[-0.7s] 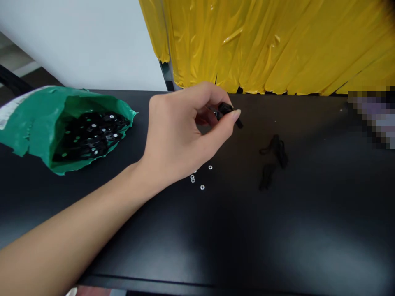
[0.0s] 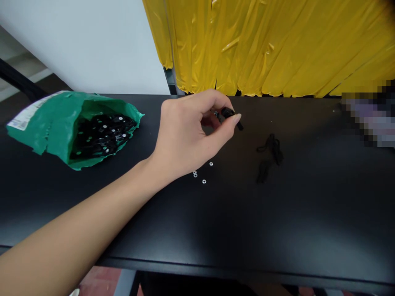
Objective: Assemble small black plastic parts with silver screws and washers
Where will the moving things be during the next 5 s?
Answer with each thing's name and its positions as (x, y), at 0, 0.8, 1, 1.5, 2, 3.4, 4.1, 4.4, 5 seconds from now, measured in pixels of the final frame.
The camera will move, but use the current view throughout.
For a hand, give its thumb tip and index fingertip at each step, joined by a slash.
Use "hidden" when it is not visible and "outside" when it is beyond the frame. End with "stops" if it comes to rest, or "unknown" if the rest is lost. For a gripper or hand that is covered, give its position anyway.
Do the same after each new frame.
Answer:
small black plastic lever assembly: (228, 114) (233, 121) (235, 126) (237, 123) (239, 119) (237, 111) (230, 108) (223, 107) (222, 114)
silver washer: (211, 164) (211, 164) (211, 164) (211, 164) (211, 164) (211, 164) hidden hidden (230, 114)
left hand: (239, 118)/(235, 121) (240, 126)/(237, 129) (240, 131)/(237, 131) (224, 134)/(229, 135) (237, 129)/(236, 131) (238, 110)/(224, 132) (229, 108)/(217, 128) (223, 108)/(213, 127) (221, 115)/(213, 136)

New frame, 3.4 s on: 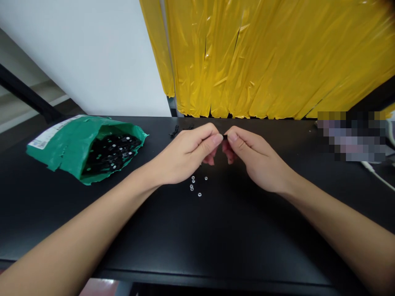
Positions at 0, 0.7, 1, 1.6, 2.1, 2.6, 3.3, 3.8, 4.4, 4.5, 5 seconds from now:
small black plastic lever assembly: (224, 137) (219, 134) (214, 133) (214, 138) (217, 141) (219, 144) (219, 140) (220, 139) (216, 140) (216, 142) (203, 125)
silver washer: (206, 178) hidden hidden (219, 139) (219, 142) hidden hidden hidden hidden hidden hidden
left hand: (225, 137)/(215, 153) (218, 134)/(210, 149) (214, 134)/(207, 148) (214, 139)/(207, 155) (219, 146)/(212, 161) (219, 148)/(215, 160) (219, 142)/(213, 154) (216, 140)/(215, 148) (220, 145)/(220, 142) (219, 145)/(218, 144) (205, 129)/(204, 125)
right hand: (223, 137)/(227, 157) (210, 177)/(211, 183) (216, 171)/(215, 175) (220, 143)/(217, 140) (221, 141)/(219, 142) (219, 143)/(218, 141) (218, 146)/(218, 134) (217, 146)/(219, 134) (218, 146)/(217, 137) (218, 146)/(216, 136) (202, 166)/(197, 163)

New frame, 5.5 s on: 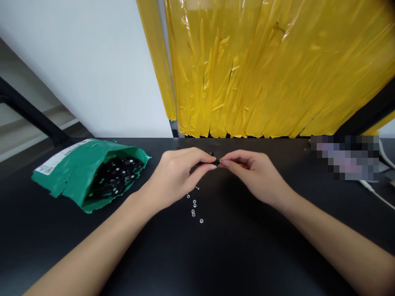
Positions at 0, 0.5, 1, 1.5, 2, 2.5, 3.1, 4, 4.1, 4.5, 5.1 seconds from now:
small black plastic lever assembly: (217, 163) (221, 173) (221, 175) (222, 177) (222, 178) (223, 178) (223, 175) (224, 178) (223, 175) (222, 177) (223, 160)
silver screw: (220, 162) (222, 172) (221, 173) hidden hidden hidden (224, 173) (223, 174) (223, 174) hidden hidden
left hand: (213, 167)/(213, 164) (219, 179)/(214, 184) (217, 178)/(214, 186) (218, 179)/(215, 186) (218, 178)/(214, 186) (219, 178)/(213, 188) (218, 180)/(213, 187) (219, 182)/(214, 186) (218, 181)/(214, 185) (219, 181)/(212, 187) (220, 169)/(224, 167)
right hand: (220, 164)/(217, 165) (220, 166)/(217, 165) (220, 169)/(214, 172) (219, 172)/(218, 172) (218, 171)/(217, 172) (217, 173)/(221, 175) (220, 165)/(220, 170) (218, 173)/(221, 174) (220, 167)/(218, 172) (217, 170)/(221, 174) (224, 159)/(220, 154)

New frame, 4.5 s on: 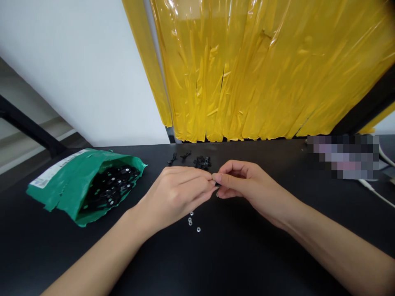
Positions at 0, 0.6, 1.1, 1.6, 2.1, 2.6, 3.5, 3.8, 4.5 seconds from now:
small black plastic lever assembly: (217, 184) (217, 166) (226, 160) (224, 173) (224, 176) (223, 177) (224, 176) stops
left hand: (214, 189)/(208, 194) (215, 176)/(218, 174) (215, 172)/(219, 171) (219, 170)/(224, 180) (226, 180)/(220, 182) (225, 174)/(221, 183) (225, 171)/(221, 182) (230, 177)/(223, 187) (225, 175)/(224, 189)
right hand: (211, 177)/(216, 180) (217, 166)/(214, 160) (229, 155)/(223, 151) (226, 168)/(216, 167) (225, 173)/(220, 169) (225, 173)/(220, 169) (227, 174)/(224, 169) stops

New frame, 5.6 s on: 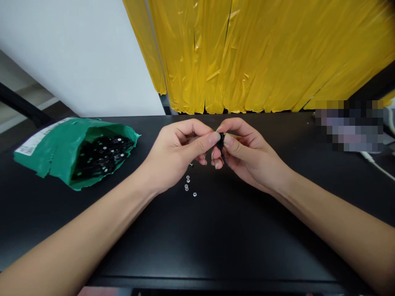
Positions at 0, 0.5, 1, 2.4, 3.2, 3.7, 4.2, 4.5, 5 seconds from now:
small black plastic lever assembly: (221, 141) (221, 137) (218, 142) (218, 137) (218, 133) (217, 136) stops
left hand: (230, 137)/(216, 148) (222, 129)/(219, 149) (226, 136)/(211, 152) (216, 131)/(216, 142) (222, 130)/(218, 142) (223, 131)/(217, 145) (226, 134)/(216, 148) (226, 133)/(216, 146) (218, 124)/(221, 140)
right hand: (222, 137)/(220, 134) (222, 134)/(221, 131) (219, 140)/(218, 136) (221, 134)/(219, 131) (221, 132)/(216, 126) (222, 133)/(215, 128) (220, 136)/(216, 134) stops

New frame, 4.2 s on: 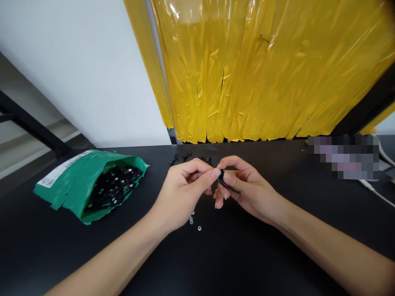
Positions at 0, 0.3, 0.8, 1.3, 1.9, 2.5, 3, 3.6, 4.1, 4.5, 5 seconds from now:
small black plastic lever assembly: (221, 176) (222, 176) (221, 173) (214, 171) (222, 178) (222, 181) (221, 179) (222, 176) (220, 176) (218, 175) hidden
left hand: (228, 173)/(221, 185) (228, 172)/(220, 182) (221, 163)/(224, 175) (217, 162)/(215, 175) (229, 169)/(222, 180) (226, 171)/(220, 184) (220, 165)/(222, 178) (224, 170)/(223, 180) (221, 170)/(221, 184) (222, 170)/(225, 184) (139, 177)/(136, 172)
right hand: (223, 174)/(219, 170) (222, 174)/(219, 171) (224, 172)/(220, 169) (212, 183)/(210, 166) (219, 185)/(221, 176) (219, 186)/(223, 177) (218, 184)/(224, 177) (220, 181)/(225, 175) (219, 180)/(223, 177) (218, 179)/(224, 182) (212, 191)/(208, 186)

